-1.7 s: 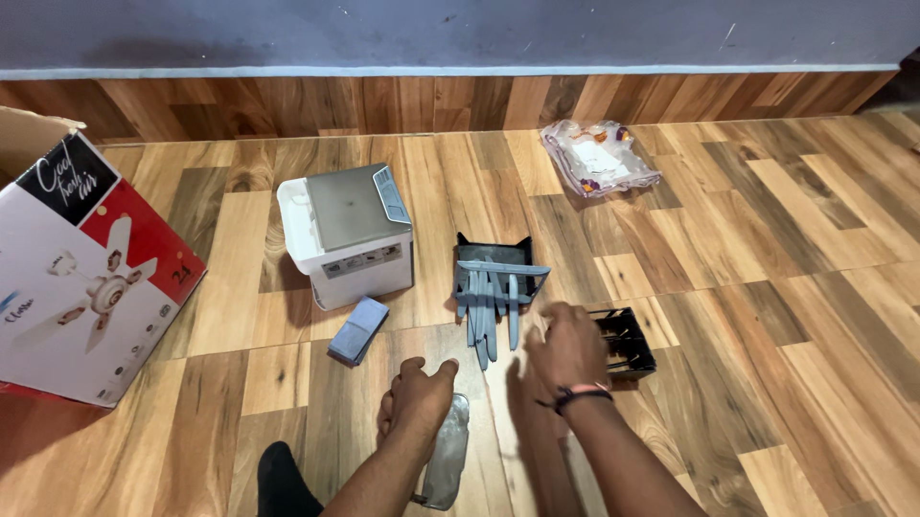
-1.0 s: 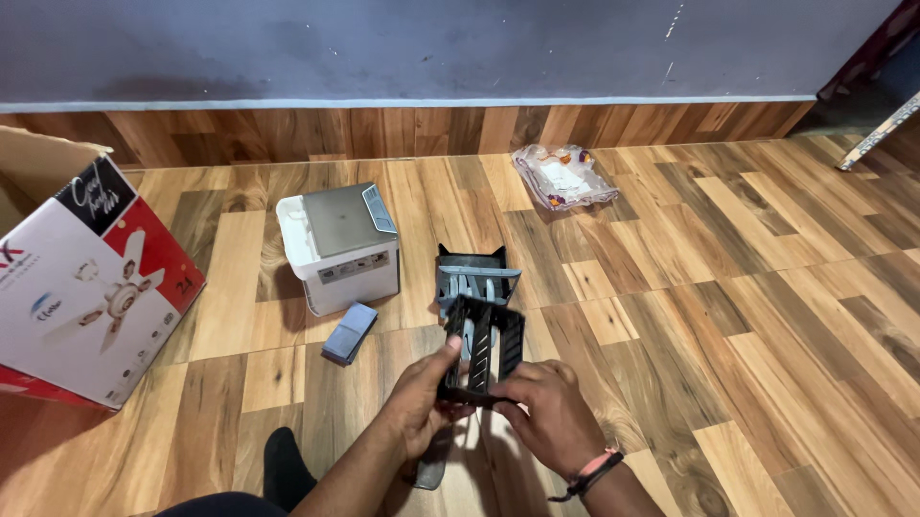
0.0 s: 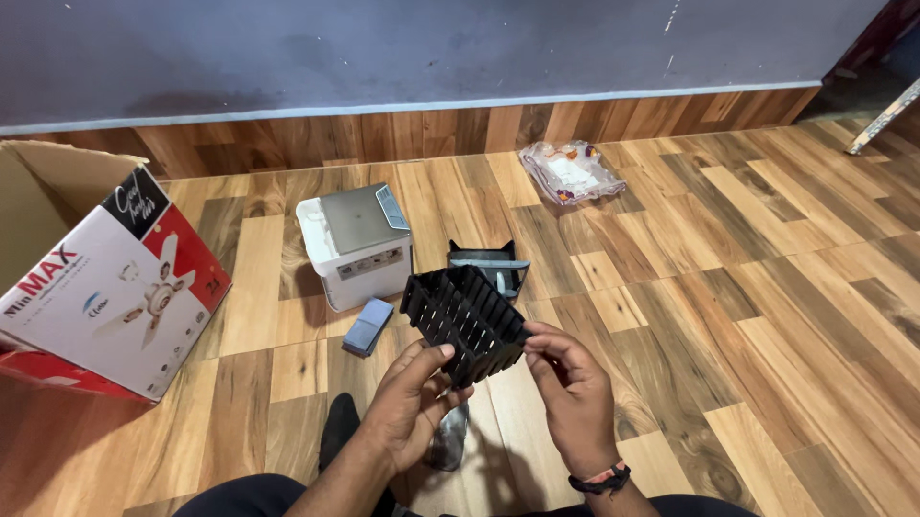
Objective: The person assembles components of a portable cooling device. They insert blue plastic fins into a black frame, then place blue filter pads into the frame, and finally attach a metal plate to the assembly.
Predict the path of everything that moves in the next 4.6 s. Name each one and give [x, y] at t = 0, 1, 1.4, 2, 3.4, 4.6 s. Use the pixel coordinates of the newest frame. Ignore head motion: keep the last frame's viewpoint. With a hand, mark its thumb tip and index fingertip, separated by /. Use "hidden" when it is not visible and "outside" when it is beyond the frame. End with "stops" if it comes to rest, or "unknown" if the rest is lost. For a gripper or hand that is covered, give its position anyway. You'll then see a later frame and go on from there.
black slotted plastic frame: [464, 323] [433, 314] [444, 315] [478, 315] [481, 319] [488, 311]
dark gray flat cover plate: [448, 438] [478, 385] [562, 326] stops
left hand: [450, 350]/[454, 343] [429, 351]/[427, 336] [446, 352]/[433, 322] [461, 345]/[453, 319] [433, 345]/[454, 330] [424, 311]/[428, 294]
right hand: [532, 358]/[530, 341] [479, 460]/[480, 413] [485, 443]/[505, 417] [532, 327]/[526, 305] [527, 327]/[538, 292] [545, 324]/[554, 307]

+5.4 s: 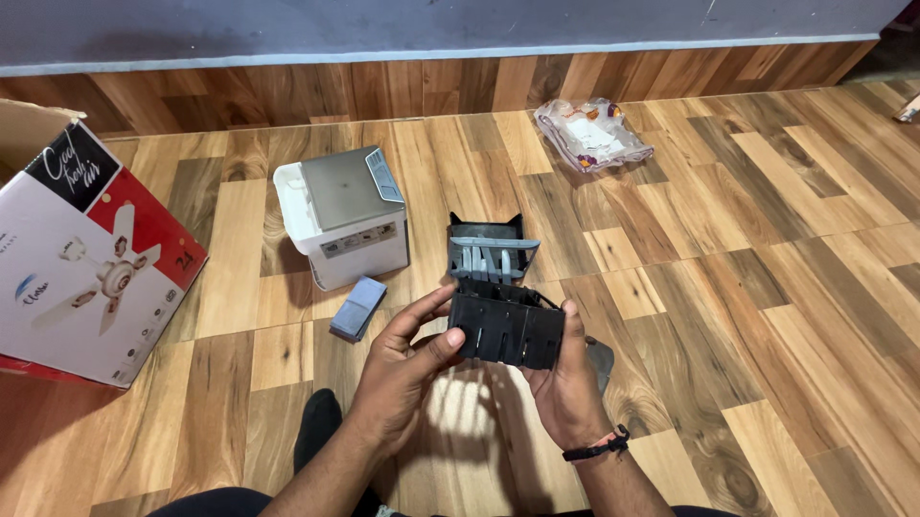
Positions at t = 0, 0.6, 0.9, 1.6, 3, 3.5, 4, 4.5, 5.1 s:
black slotted plastic frame: [506, 325] [503, 311] [500, 299] [377, 267] [325, 264] [345, 265] [416, 292] [438, 293] [463, 310]
stack of blue filter pads: [358, 309] [358, 309] [358, 309] [358, 309] [354, 368] [385, 370] stops
blue filter pad: hidden hidden hidden hidden hidden [425, 326] [546, 320] [553, 284] [561, 316]
left hand: [458, 334]/[453, 289] [442, 350]/[442, 300] [425, 310]/[439, 300] [320, 279]/[316, 251] [276, 271]/[265, 257] [305, 278]/[285, 261] [363, 303]/[374, 289] [391, 307]/[402, 291] [412, 320]/[416, 292]
right hand: [579, 306]/[517, 304] [540, 329]/[568, 275] [531, 327]/[569, 292] [447, 332]/[450, 294] [385, 389]/[391, 351] [433, 356]/[435, 327] [557, 322]/[539, 312] [560, 305]/[550, 284] [577, 321]/[568, 310]

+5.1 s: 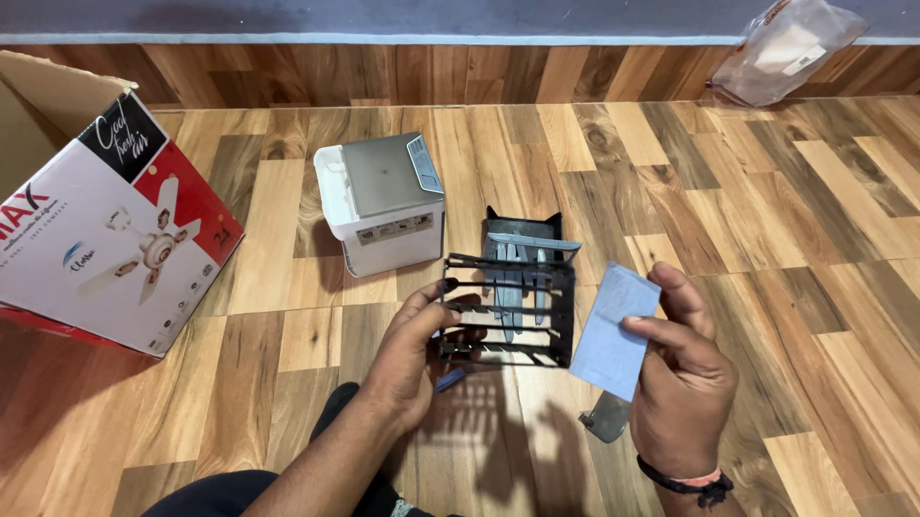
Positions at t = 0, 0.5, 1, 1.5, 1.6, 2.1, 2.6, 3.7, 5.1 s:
black slotted plastic frame: [506, 312] [508, 342] [520, 344] [531, 343] [532, 343] [536, 336] [541, 320] [549, 336] [518, 343]
blue filter pad: [615, 330] [542, 355] [532, 340] [521, 337] [519, 336] [509, 330] [513, 316] [528, 332] [477, 341]
left hand: [454, 318]/[457, 289] [491, 332]/[493, 316] [500, 331]/[496, 320] [493, 326]/[498, 320] [494, 326]/[498, 320] [500, 342]/[486, 315] [502, 343]/[487, 305] [513, 370]/[490, 294] [477, 307]/[472, 291]
right hand: [632, 337]/[626, 325] [566, 360]/[547, 343] [561, 352]/[536, 318] [556, 351]/[526, 313] [554, 351]/[522, 313] [539, 352]/[520, 304] [521, 374]/[513, 332] [528, 358]/[548, 293] [572, 325]/[576, 280]

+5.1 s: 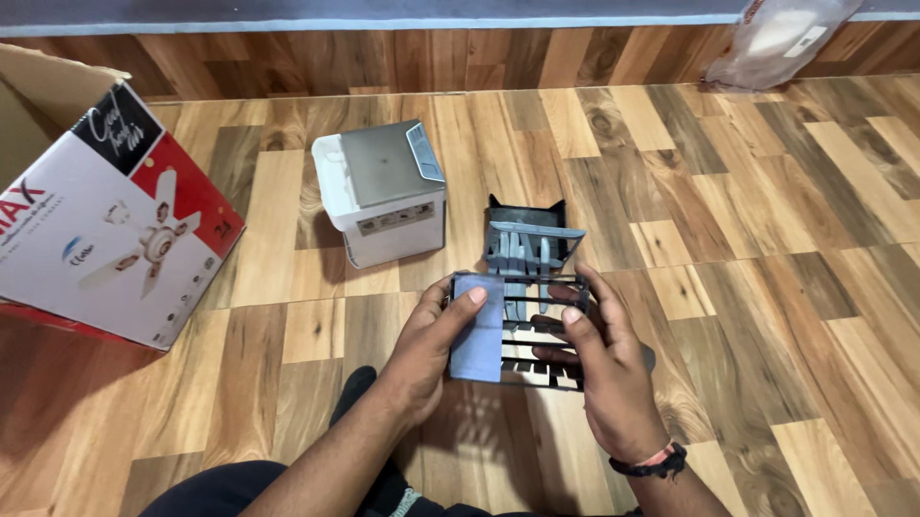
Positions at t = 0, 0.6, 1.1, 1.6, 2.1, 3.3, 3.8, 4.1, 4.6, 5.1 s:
black slotted plastic frame: [519, 330] [514, 335] [518, 314] [463, 260] [448, 263] [462, 285] [520, 302] [533, 330] [540, 326] [534, 334]
stack of blue filter pads: [423, 332] [423, 332] [423, 332] [423, 332] [422, 354] [450, 370] [450, 370] [450, 370] hidden hidden
blue filter pad: [477, 329] [471, 334] [478, 309] [423, 265] [410, 268] [422, 287] [472, 298] [488, 324] [499, 320] [500, 329]
blue filter pad: hidden hidden hidden hidden hidden [544, 315] [637, 301] [677, 319] [601, 333] [556, 337]
left hand: [477, 294]/[472, 279] [460, 283]/[470, 281] [448, 280]/[471, 285] [393, 251]/[412, 251] [374, 253]/[398, 247] [385, 267]/[408, 254] [437, 278]/[452, 258] [456, 302]/[468, 275] [469, 299]/[474, 284] [472, 305]/[471, 291]
right hand: [574, 312]/[577, 266] [568, 314]/[570, 269] [588, 304]/[584, 264] [587, 303]/[583, 271] [426, 393]/[434, 351] [557, 339]/[550, 323] [638, 338]/[646, 297] [671, 359]/[717, 280] [618, 351]/[631, 328] [568, 345]/[583, 333]

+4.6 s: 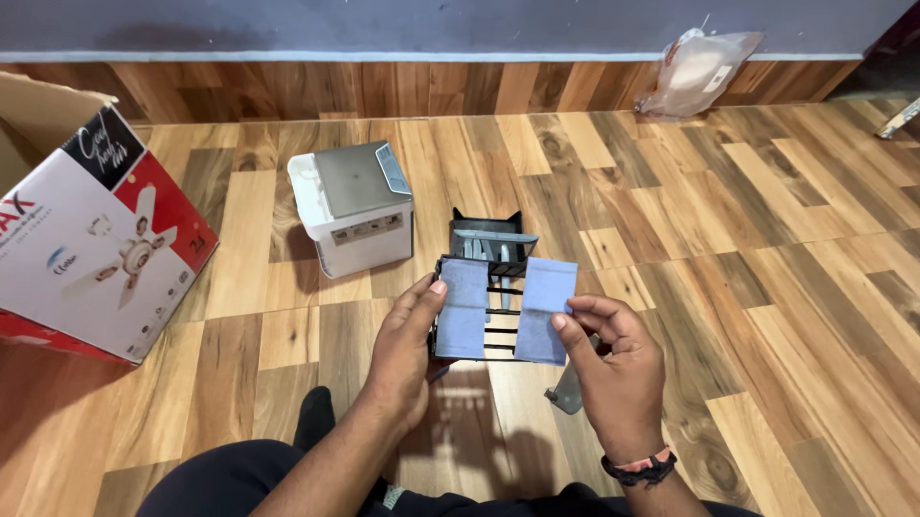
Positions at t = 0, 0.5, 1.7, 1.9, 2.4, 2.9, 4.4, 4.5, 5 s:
black slotted plastic frame: [497, 312] [494, 319] [496, 327] [498, 330] [498, 334] [494, 324] [495, 340] [493, 343] [499, 350]
blue filter pad: [463, 309] [464, 317] [469, 329] [470, 331] [471, 334] [463, 323] [457, 335] [454, 339] [463, 343]
blue filter pad: [545, 310] [510, 318] [503, 324] [502, 326] [509, 329] [507, 325] [505, 340] [502, 343] [511, 353]
left hand: [437, 290]/[442, 282] [439, 295]/[439, 289] [447, 308]/[442, 294] [448, 308]/[445, 293] [453, 311]/[444, 295] [436, 302]/[437, 291] [439, 311]/[438, 287] [427, 302]/[442, 287] [486, 348]/[446, 282]
right hand: [559, 322]/[569, 305] [520, 323]/[532, 313] [502, 346]/[506, 293] [501, 349]/[504, 298] [501, 353]/[503, 302] [509, 347]/[526, 289] [561, 327]/[548, 292] [565, 323]/[547, 290] [526, 337]/[547, 292]

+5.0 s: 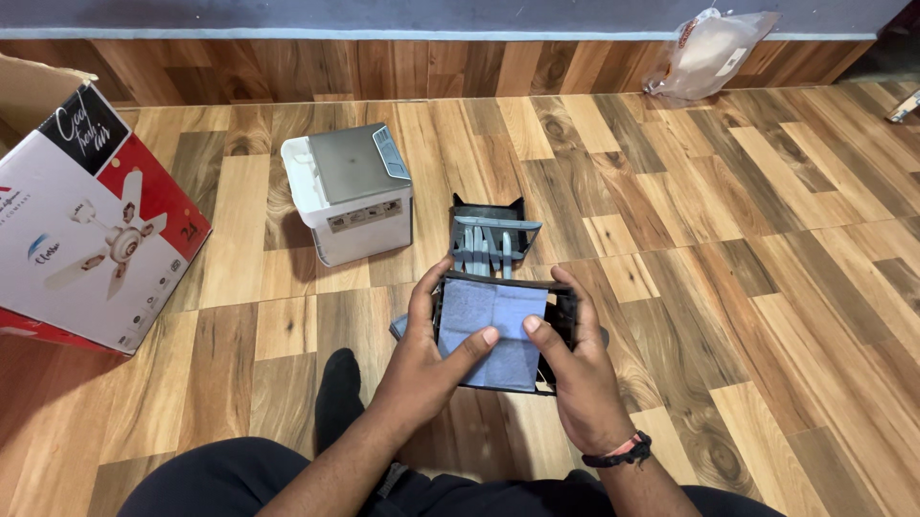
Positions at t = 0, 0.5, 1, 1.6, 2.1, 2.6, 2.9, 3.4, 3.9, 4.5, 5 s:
black slotted plastic frame: [505, 335] [500, 354] [493, 358] [491, 358] [503, 331] [501, 345] [495, 347] [484, 318] [468, 313] [406, 285] [411, 287]
blue filter pad: [466, 327] [461, 354] [454, 363] [456, 363] [466, 329] [468, 340] [461, 345] [443, 323] [427, 318] [372, 294] [377, 294]
blue filter pad: [517, 337] [511, 364] [503, 368] [504, 365] [517, 332] [517, 346] [511, 351] [492, 316] [469, 313] [416, 280] [420, 281]
left hand: [491, 333]/[447, 262] [494, 329]/[456, 290] [489, 325]/[452, 300] [476, 315]/[451, 299] [437, 291]/[450, 272] [459, 303]/[461, 273] [456, 297]/[463, 281] [416, 276]/[429, 279] [389, 270]/[423, 284] [329, 254]/[345, 258] [334, 255]/[344, 256]
right hand: [534, 321]/[555, 272] [530, 324]/[541, 296] [521, 328]/[534, 300] [531, 322]/[534, 296] [564, 302]/[536, 286] [554, 309]/[540, 287] [545, 313]/[537, 290] [555, 310]/[537, 276] [562, 311]/[539, 269] [427, 365]/[437, 328] [452, 336]/[463, 313]

